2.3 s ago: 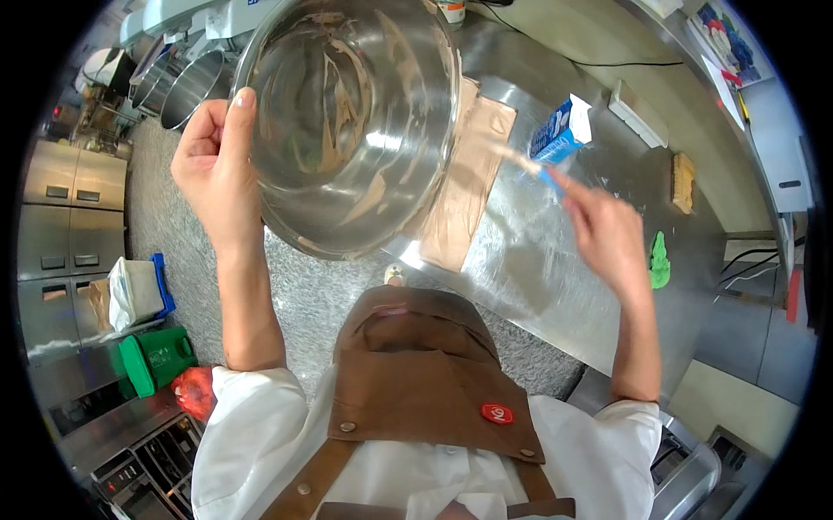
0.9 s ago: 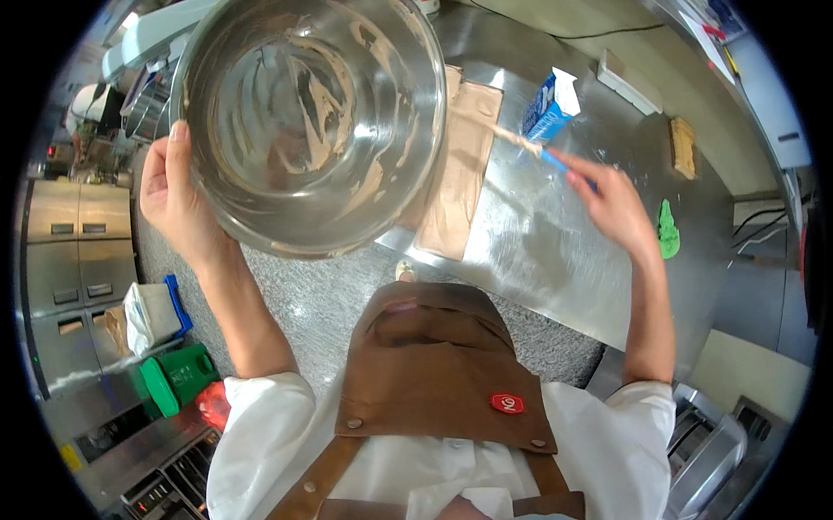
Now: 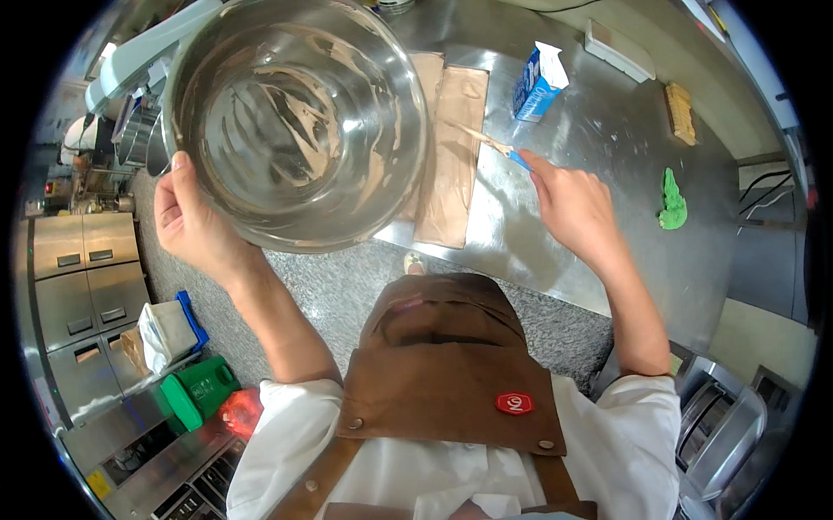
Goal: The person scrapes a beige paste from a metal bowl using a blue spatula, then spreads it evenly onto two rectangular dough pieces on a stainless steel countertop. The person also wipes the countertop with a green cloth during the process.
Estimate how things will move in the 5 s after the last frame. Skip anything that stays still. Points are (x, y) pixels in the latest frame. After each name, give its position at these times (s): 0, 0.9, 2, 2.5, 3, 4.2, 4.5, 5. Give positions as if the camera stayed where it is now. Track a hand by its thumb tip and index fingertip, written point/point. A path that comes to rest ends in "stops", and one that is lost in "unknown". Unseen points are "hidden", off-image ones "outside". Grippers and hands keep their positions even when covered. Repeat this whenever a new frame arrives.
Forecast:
large stainless steel mixing bowl: (297, 120) (289, 121) (530, 187) (591, 214) (609, 231) (604, 244) stops
blue-handled spatula: (500, 147) (498, 107) (612, 287) (661, 220) (630, 252) (567, 295) (541, 322) (610, 265)
left hand: (175, 157)/(198, 170) (190, 164)/(206, 177) (443, 123)/(442, 151) (557, 127)/(543, 147) (593, 161)/(561, 177) (585, 202)/(549, 217) stops
right hand: (544, 181)/(529, 154) (510, 137)/(513, 152) (643, 328)/(647, 314) (691, 280)/(693, 248) (658, 283)/(656, 271) (585, 330)/(583, 323) (561, 348)/(543, 348) (617, 297)/(620, 287)

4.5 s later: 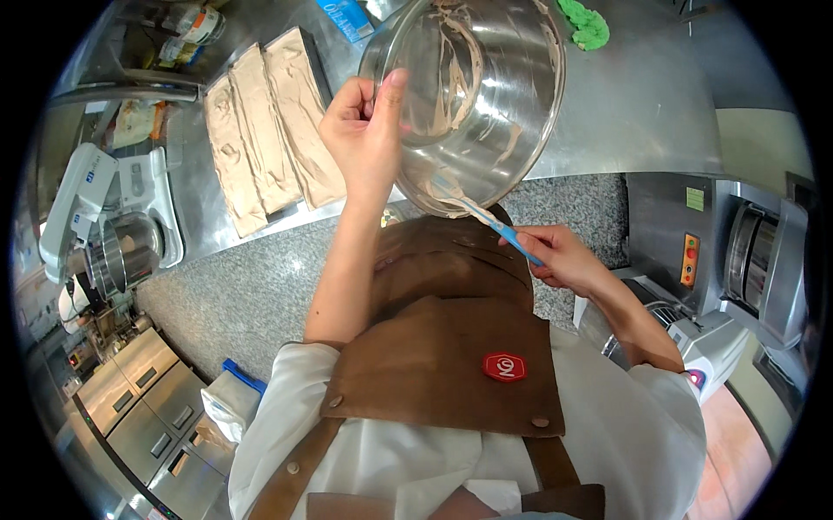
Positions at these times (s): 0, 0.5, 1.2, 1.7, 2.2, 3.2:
large stainless steel mixing bowl: (465, 99) (477, 99) (484, 96) (329, 85) (162, 300) (163, 280)
blue-handled spatula: (484, 216) (543, 120) (475, 152) (489, 86) (323, 42) (383, 47)
left hand: (402, 71)/(386, 112) (402, 73)/(388, 112) (406, 64)/(397, 102) (211, 117)/(229, 157) (139, 389)/(159, 388) (131, 369)/(141, 364)
right hand: (520, 234)/(504, 242) (569, 149)/(569, 138) (514, 182)/(502, 177) (545, 141)/(513, 136) (369, 53)/(365, 51) (436, 86)/(424, 57)

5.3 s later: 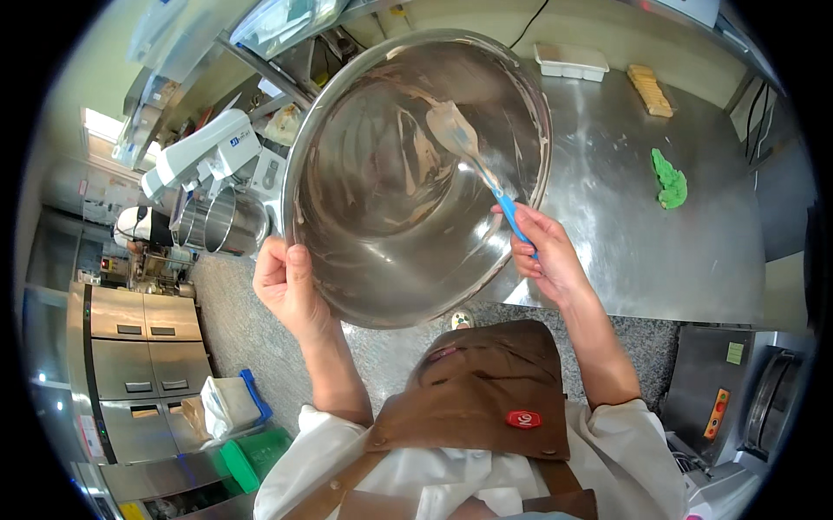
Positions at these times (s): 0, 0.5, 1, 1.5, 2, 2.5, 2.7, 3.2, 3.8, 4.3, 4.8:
large stainless steel mixing bowl: (416, 178) (420, 153) (394, 160) (389, 180) (380, 183) (370, 184) (379, 187) (382, 185) (312, 222) (298, 249) (319, 224)
blue-handled spatula: (483, 173) (423, 139) (395, 155) (380, 170) (411, 162) (411, 183) (407, 155) (384, 198) (490, 146) (489, 183) (473, 166)
left hand: (295, 237)/(301, 265) (274, 214)/(288, 234) (280, 212)/(298, 229) (271, 232)/(292, 228) (257, 226)/(287, 216) (248, 221)/(279, 211) (251, 218)/(284, 220) (248, 206)/(281, 203) (207, 241)/(230, 235) (202, 267)/(222, 261) (214, 224)/(234, 222)
right hand: (522, 214)/(499, 213) (465, 183)/(447, 172) (456, 218)/(432, 201) (425, 201)/(408, 202) (450, 202)/(445, 185) (457, 203)/(448, 186) (453, 168)/(448, 159) (432, 185)/(420, 179) (532, 173)/(522, 161) (544, 215)/(515, 191) (523, 195)/(511, 176)

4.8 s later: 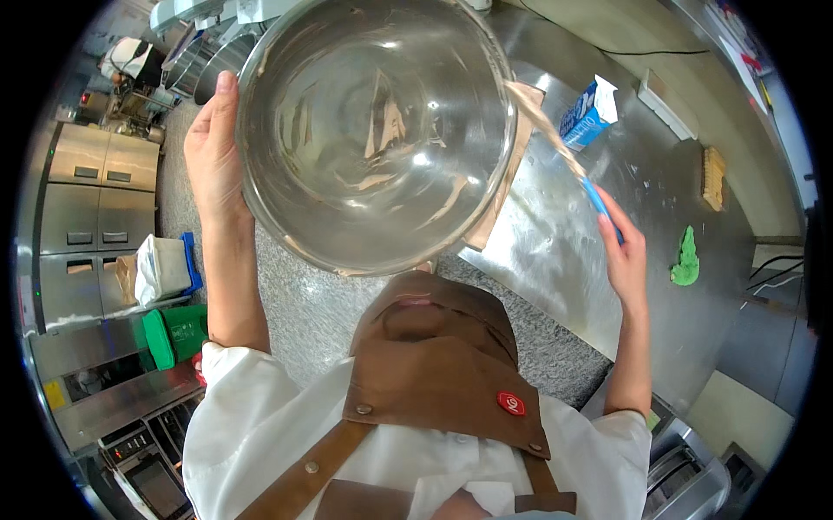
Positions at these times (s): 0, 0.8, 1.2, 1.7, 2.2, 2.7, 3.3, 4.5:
large stainless steel mixing bowl: (376, 133) (465, 161) (473, 169) (462, 169) (454, 186) (440, 160) (327, 159) (344, 177)
blue-handled spatula: (566, 155) (524, 125) (483, 201) (460, 206) (503, 186) (414, 208) (538, 152) (537, 167)
left hand: (223, 81)/(253, 84) (324, 57)/(327, 124) (340, 67)/(333, 139) (334, 76)/(328, 147) (308, 126)/(308, 184) (286, 104)/(292, 163) (186, 169)/(219, 161) (195, 159)/(224, 148)
right hand: (601, 216)/(597, 189) (572, 191)/(561, 158) (544, 239)/(534, 205) (524, 247)/(515, 212) (545, 222)/(539, 209) (462, 250)/(448, 239) (568, 211)/(560, 188) (580, 228)/(574, 202)

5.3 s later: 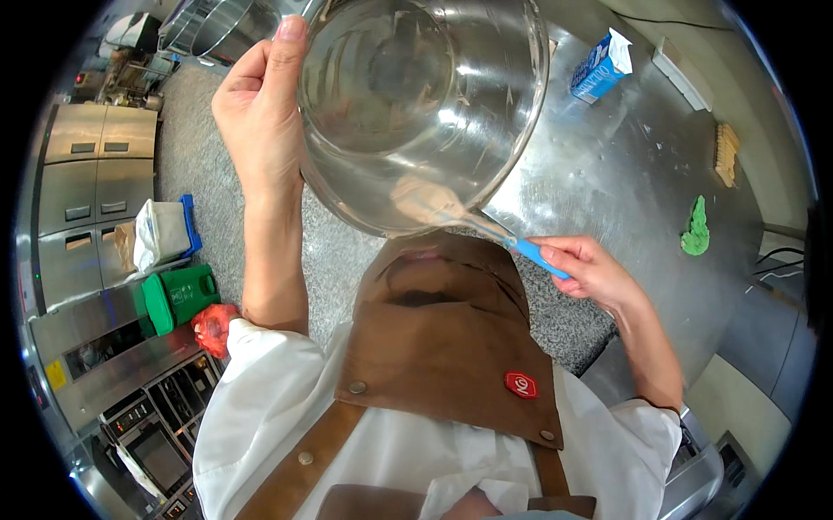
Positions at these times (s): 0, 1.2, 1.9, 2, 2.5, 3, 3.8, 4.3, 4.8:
large stainless steel mixing bowl: (420, 101) (406, 40) (437, 8) (438, 13) (438, 14) (490, 62) (578, 93) (639, 193) (637, 236)
blue-handled spatula: (482, 225) (532, 175) (632, 154) (631, 184) (594, 224) (679, 210) (651, 283) (712, 290) (671, 344)
left hand: (287, 26)/(308, 40) outside (231, 7)/outside (212, 37)/(261, 7) (201, 33)/(255, 2) outside outside (592, 64)/(598, 97) (595, 147)/(607, 163)
right hand: (548, 248)/(525, 246) (558, 243)/(558, 217) (632, 242)/(606, 210) (634, 261)/(612, 234) (612, 295)/(588, 275) (683, 288)/(665, 263) (645, 333)/(631, 306) (689, 347)/(682, 321) (654, 382)/(650, 364)

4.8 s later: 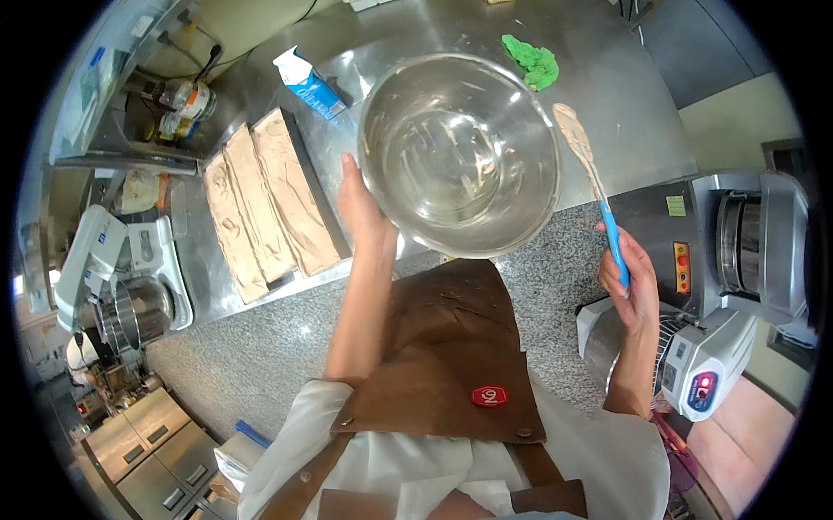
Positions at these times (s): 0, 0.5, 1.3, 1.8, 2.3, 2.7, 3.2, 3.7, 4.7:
large stainless steel mixing bowl: (458, 155) (493, 160) stops
blue-handled spatula: (596, 186) (564, 193) (561, 184) (520, 159) (511, 181) (521, 209) (520, 211) (498, 216) (555, 154)
left hand: (341, 158)/(369, 148) (424, 230)/(437, 233) (427, 226)/(417, 195) (420, 223)/(409, 196) (420, 217)/(405, 191) (428, 223)/(402, 193) (428, 226)/(401, 196) (418, 224)/(395, 195) (428, 226)/(401, 197)
right hand: (620, 236)/(600, 225) (595, 214)/(600, 214) (579, 195)/(588, 198) (556, 173)/(559, 172) (550, 183)/(557, 181) (557, 199)/(562, 195) (554, 207)/(552, 225) (535, 217)/(529, 237) (585, 153)/(595, 155)

